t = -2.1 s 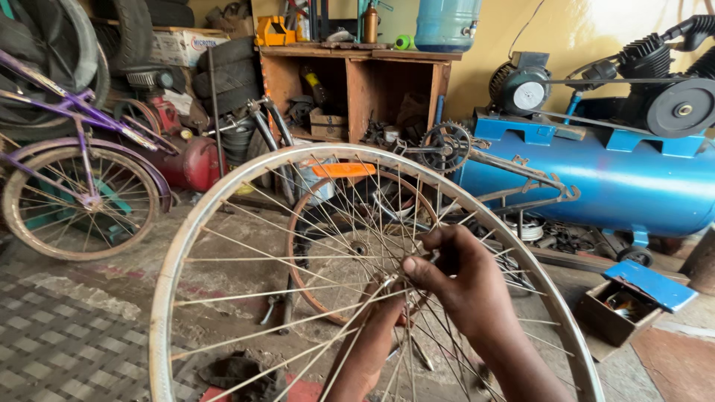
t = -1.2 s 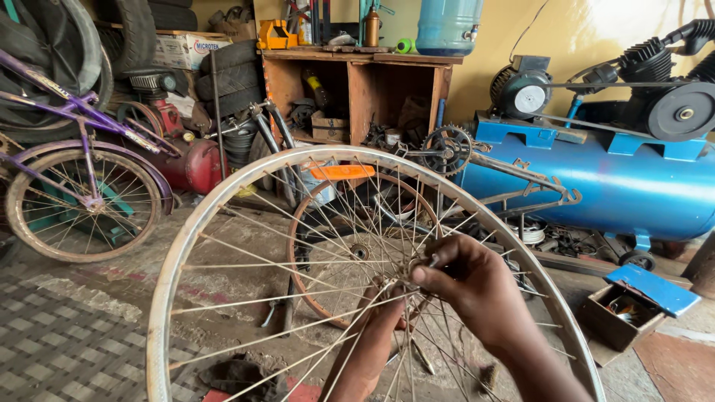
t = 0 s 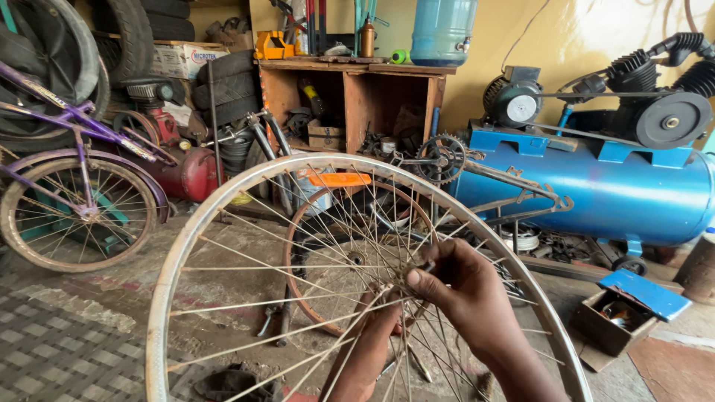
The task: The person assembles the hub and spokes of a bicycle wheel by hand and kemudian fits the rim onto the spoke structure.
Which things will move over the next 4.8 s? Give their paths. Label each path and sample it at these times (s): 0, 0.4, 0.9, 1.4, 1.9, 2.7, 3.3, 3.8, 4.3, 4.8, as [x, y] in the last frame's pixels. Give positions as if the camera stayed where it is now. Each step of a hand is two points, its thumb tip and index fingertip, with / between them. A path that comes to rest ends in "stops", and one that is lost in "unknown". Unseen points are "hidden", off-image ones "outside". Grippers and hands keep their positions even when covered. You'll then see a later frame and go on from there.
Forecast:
silver spoked wheel with orange reflector: [391, 293] [391, 291] [392, 291] [393, 291] [394, 289] [392, 289] [391, 284] [370, 298] [398, 297] [383, 299]
left hand: [396, 298]/[402, 302] [393, 292]/[385, 287] [394, 296]/[379, 289] [400, 294]/[403, 299] [401, 294]/[405, 302] [399, 295]/[389, 290] [396, 287]/[397, 300] [371, 289]/[363, 308] [363, 316]/[361, 278] [348, 310]/[353, 277]
right hand: [417, 276]/[425, 263] [420, 281]/[424, 261] [421, 280]/[423, 260] [422, 277]/[428, 263] [425, 280]/[428, 267] [426, 278]/[422, 265] [435, 276]/[433, 261] [419, 296]/[427, 296] [428, 285]/[424, 284] [410, 284]/[405, 288]

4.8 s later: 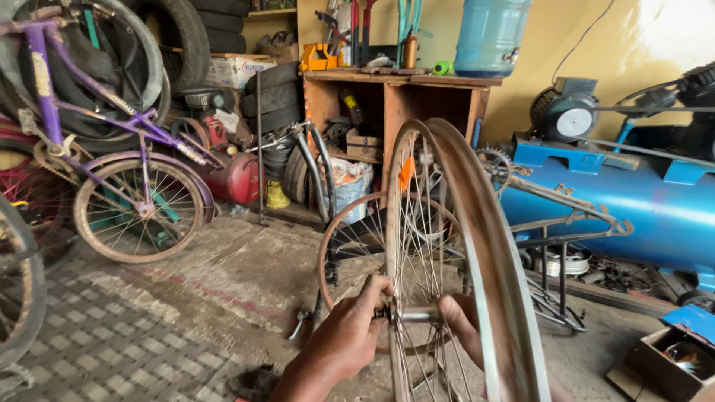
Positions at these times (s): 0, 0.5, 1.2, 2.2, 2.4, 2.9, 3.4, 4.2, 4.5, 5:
silver spoked wheel with orange reflector: [416, 314] [431, 315] [414, 317] [152, 398] outside outside outside outside outside outside
left hand: [380, 322]/[386, 289] [402, 317]/[396, 288] [376, 303]/[391, 286] [105, 396]/[92, 396] outside/[8, 357] outside outside outside outside outside
right hand: [444, 301]/[438, 304] [461, 295]/[460, 314] [453, 277]/[408, 278] [167, 370]/[173, 358] outside/[126, 394] outside outside outside outside outside

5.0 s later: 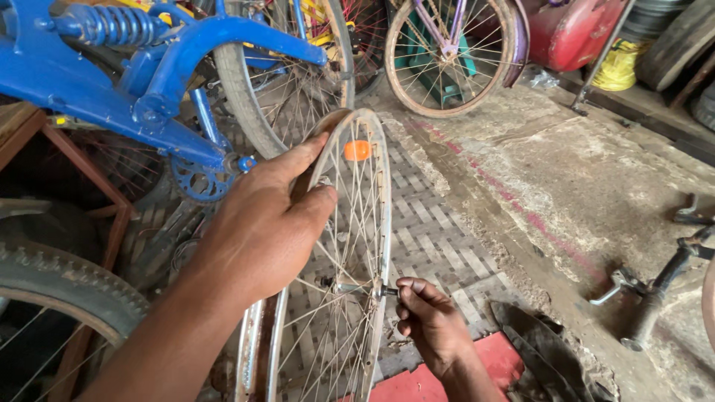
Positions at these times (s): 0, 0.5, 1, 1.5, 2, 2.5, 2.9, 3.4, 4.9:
left hand: [328, 193]/[313, 139] [330, 194]/[316, 140] [331, 191]/[320, 132] [329, 193]/[319, 143] [335, 193]/[327, 140] [314, 207]/[303, 172] [338, 318]/[332, 266] [353, 318]/[342, 273] [350, 312]/[342, 273]
right hand: [405, 289]/[400, 285] [418, 292]/[421, 283] [411, 291]/[403, 278] [409, 295]/[399, 284] [409, 293]/[405, 292] [400, 301]/[400, 293] [402, 309]/[404, 298] [410, 286]/[412, 302] [416, 299]/[415, 316]

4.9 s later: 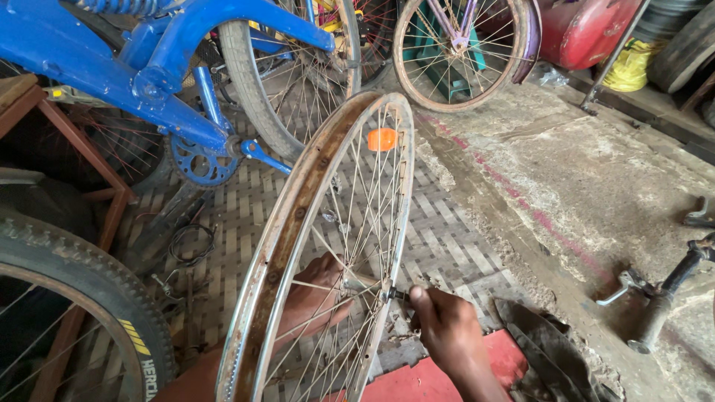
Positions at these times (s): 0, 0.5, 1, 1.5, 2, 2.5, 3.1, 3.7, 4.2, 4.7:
silver spoked wheel with orange reflector: [363, 285] [363, 284] [361, 285] [351, 284] [357, 284] [363, 285] [282, 286] [251, 290] hidden hidden
left hand: [349, 305]/[342, 265] [351, 306]/[343, 267] [351, 306]/[343, 268] [338, 303]/[329, 267] [344, 303]/[333, 268] [354, 305]/[344, 270] [254, 267]/[257, 257] [150, 214]/[130, 211] [338, 214]/[310, 192] outside
right hand: [418, 294]/[416, 311] [418, 293]/[414, 315] [409, 313]/[422, 286] [396, 300]/[400, 287] [395, 283]/[403, 289] [400, 299]/[402, 277] [350, 302]/[362, 269] [448, 289]/[460, 239] outside outside

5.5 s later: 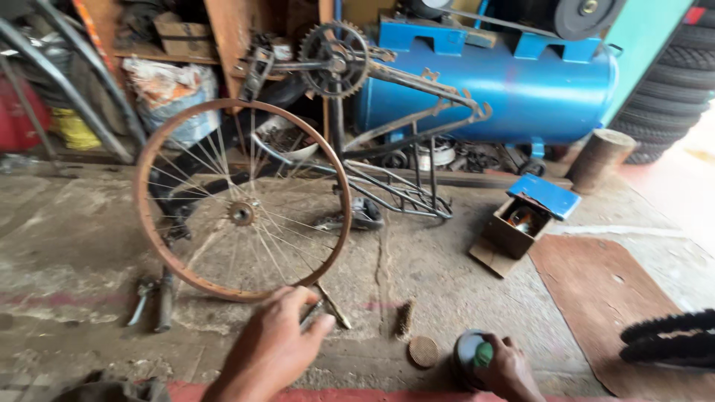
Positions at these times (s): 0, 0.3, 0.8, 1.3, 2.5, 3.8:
small green plastic container: [483, 354] [422, 286] [293, 277] [292, 276] [317, 254] [473, 366]
small clear plastic packet: hidden hidden hidden [333, 232] hidden [413, 326]
left hand: [327, 318]/[311, 306] [354, 333]/[327, 284] [310, 306]/[262, 247] [308, 303]/[266, 256] [330, 272]/[299, 235] [417, 331]/[416, 319]
right hand: [471, 362]/[482, 333] [415, 306]/[419, 268] [277, 281]/[278, 254] [345, 213]/[342, 213] [302, 230]/[311, 237] [521, 352]/[496, 357]

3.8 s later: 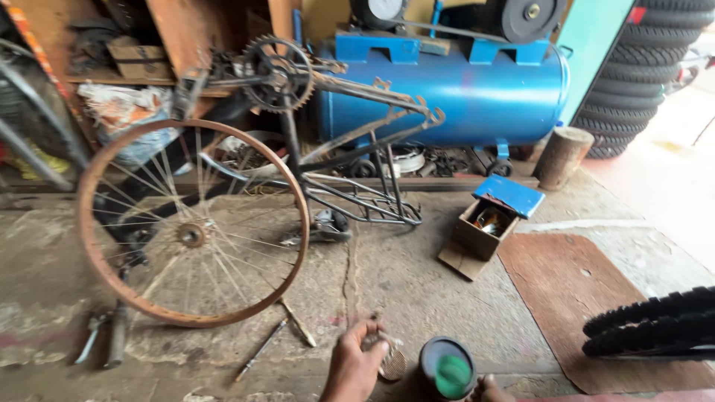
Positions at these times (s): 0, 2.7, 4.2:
rusty brown spoked wheel: [191, 234] [194, 297] [265, 343]
left hand: [385, 343]/[384, 331] [135, 198]/[80, 200] [204, 233]/[186, 208]
right hand: [498, 355]/[474, 362] [293, 324]/[290, 320] [325, 356]/[324, 352]

